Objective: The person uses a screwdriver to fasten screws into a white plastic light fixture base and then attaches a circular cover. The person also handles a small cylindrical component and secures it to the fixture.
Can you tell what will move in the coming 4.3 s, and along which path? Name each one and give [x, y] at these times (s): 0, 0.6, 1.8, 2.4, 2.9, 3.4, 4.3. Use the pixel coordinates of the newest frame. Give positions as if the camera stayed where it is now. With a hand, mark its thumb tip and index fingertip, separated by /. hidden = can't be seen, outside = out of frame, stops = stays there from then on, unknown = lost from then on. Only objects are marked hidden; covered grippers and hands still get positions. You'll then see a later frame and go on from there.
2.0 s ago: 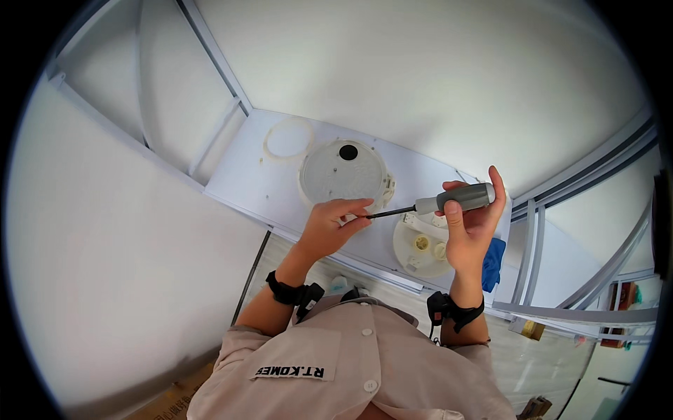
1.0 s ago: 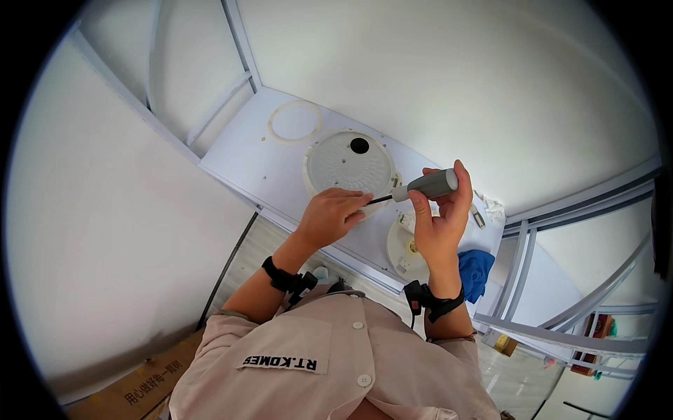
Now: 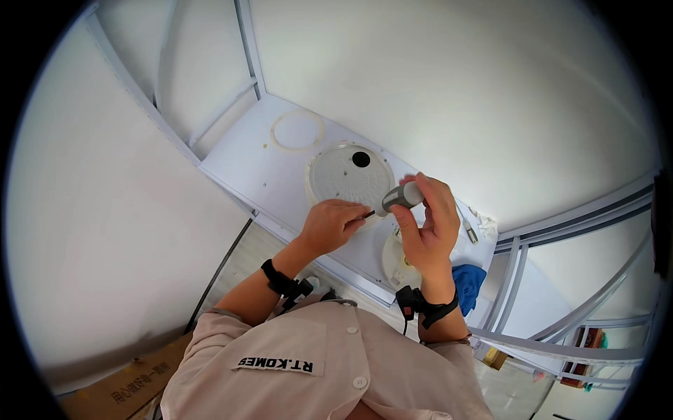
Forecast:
right hand: [393, 207]/[414, 169] [387, 201]/[418, 176] [405, 198]/[432, 161] [390, 197]/[422, 165] [384, 194]/[418, 171] [391, 196]/[424, 175] [388, 199]/[419, 173]

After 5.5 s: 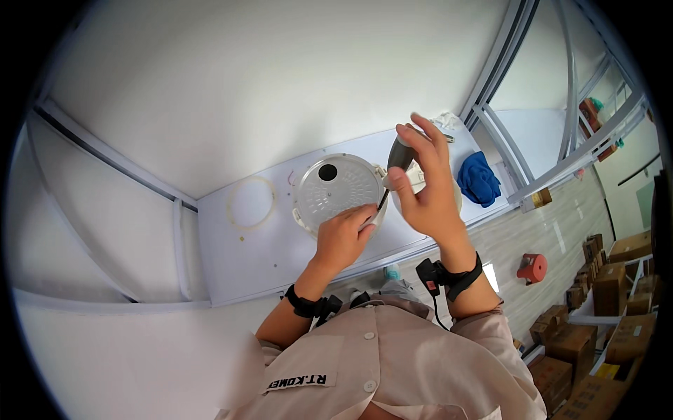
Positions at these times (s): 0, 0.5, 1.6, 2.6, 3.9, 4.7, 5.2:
gray-handled screwdriver: [396, 164] [395, 171] [400, 161] [442, 199] [431, 203] [423, 201] [408, 195]
small metal screw: hidden hidden hidden [363, 221] [355, 225] [347, 224] [344, 230]
left hand: [372, 226]/[375, 208] [373, 227]/[375, 208] [340, 216]/[335, 209] [360, 228]/[362, 216] [353, 230]/[354, 219] [348, 230]/[344, 226] [349, 245]/[342, 231]
right hand: [390, 167]/[396, 132] [379, 172]/[396, 140] [380, 164]/[414, 116] [472, 186]/[477, 168] [448, 192]/[453, 181] [442, 188]/[448, 178] [412, 188]/[429, 158]

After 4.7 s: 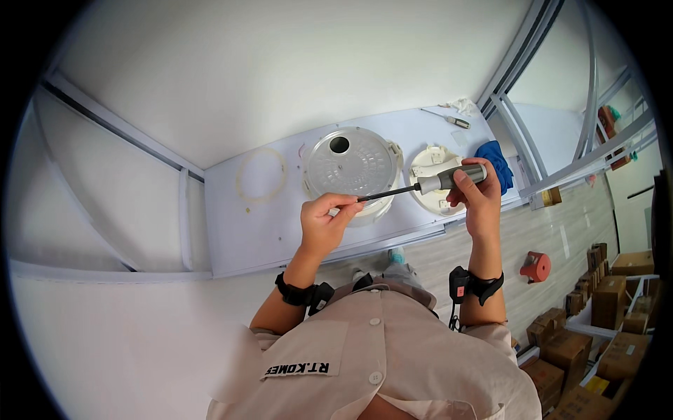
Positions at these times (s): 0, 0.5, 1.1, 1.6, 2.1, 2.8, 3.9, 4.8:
gray-handled screwdriver: [435, 182] [421, 172] [407, 168] [406, 169] [392, 166] [363, 163] [361, 168] [361, 173]
left hand: [356, 206]/[353, 201] [356, 221]/[350, 206] [353, 224]/[348, 205] [351, 217]/[348, 206] stops
right hand: [456, 170]/[462, 161] [426, 165]/[445, 137] [408, 161]/[431, 123] [404, 162]/[427, 124] [382, 176]/[394, 128] [349, 172]/[357, 99] [356, 178]/[349, 135] [353, 175]/[351, 134]

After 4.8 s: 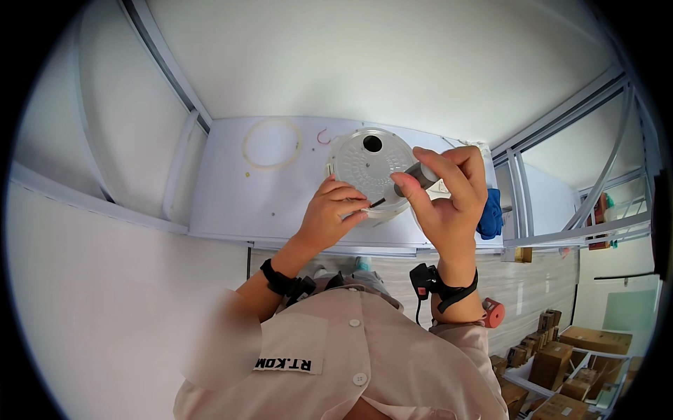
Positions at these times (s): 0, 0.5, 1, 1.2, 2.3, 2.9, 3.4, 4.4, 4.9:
gray-handled screwdriver: [412, 181] [412, 185] [403, 186] [396, 189] [404, 182] [401, 182] [408, 181] [399, 182] [412, 181]
right hand: [402, 179]/[417, 143] [397, 192]/[420, 148] [393, 194]/[416, 148] [377, 209]/[393, 158] [390, 194]/[407, 158] [396, 189]/[403, 160] [394, 169]/[415, 149] [394, 185]/[413, 156] [392, 186]/[407, 152]

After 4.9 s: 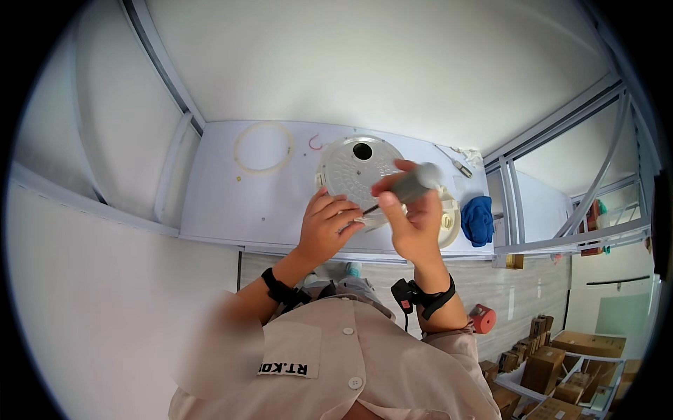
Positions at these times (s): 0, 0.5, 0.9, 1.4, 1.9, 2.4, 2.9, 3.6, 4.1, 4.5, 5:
gray-handled screwdriver: [404, 189] [393, 219] [387, 221] [408, 215] [403, 225] [407, 218] [422, 220] [487, 219] [482, 215] [468, 209] [452, 209]
round white fixture base with metal plate: [363, 178] [363, 178] [368, 181] [366, 186] [379, 188] stops
small metal screw: [359, 173] [359, 173] hidden hidden hidden hidden hidden [420, 212] [425, 221] [409, 216] [395, 229]
left hand: [361, 226]/[359, 215] [350, 219]/[347, 194] [327, 199]/[329, 181] [354, 230]/[343, 218] [386, 233]/[378, 221] [371, 203]/[372, 201] [367, 198]/[366, 193] [394, 217]/[397, 211] [391, 218]/[396, 211] [380, 213]/[381, 206] [367, 227]/[368, 221]
right hand: [384, 194]/[399, 160] [388, 223]/[390, 207] [376, 226]/[383, 210] [393, 219]/[402, 204] [388, 229]/[399, 216] [393, 222]/[400, 213] [406, 224]/[413, 204] [506, 231]/[496, 201] [499, 221]/[490, 197] [482, 213]/[502, 180] [460, 214]/[474, 170]

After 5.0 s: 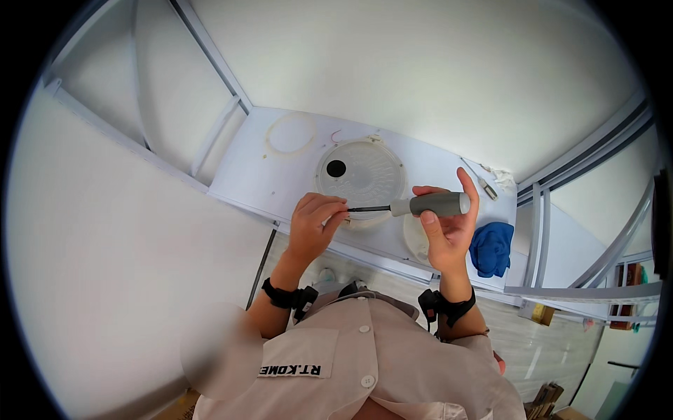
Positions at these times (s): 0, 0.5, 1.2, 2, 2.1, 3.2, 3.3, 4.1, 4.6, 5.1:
gray-handled screwdriver: [417, 206] [391, 190] [357, 181] [353, 181] [352, 179] [329, 185] [327, 190] [321, 190] [331, 196] [334, 196]
right hand: [423, 211]/[457, 168] [384, 197]/[411, 159] [336, 198]/[359, 146] [353, 187]/[360, 145] [350, 188]/[358, 144] [328, 196]/[344, 159] [323, 196]/[340, 166] [321, 201]/[326, 170] [332, 199]/[341, 176] [324, 203]/[353, 172]

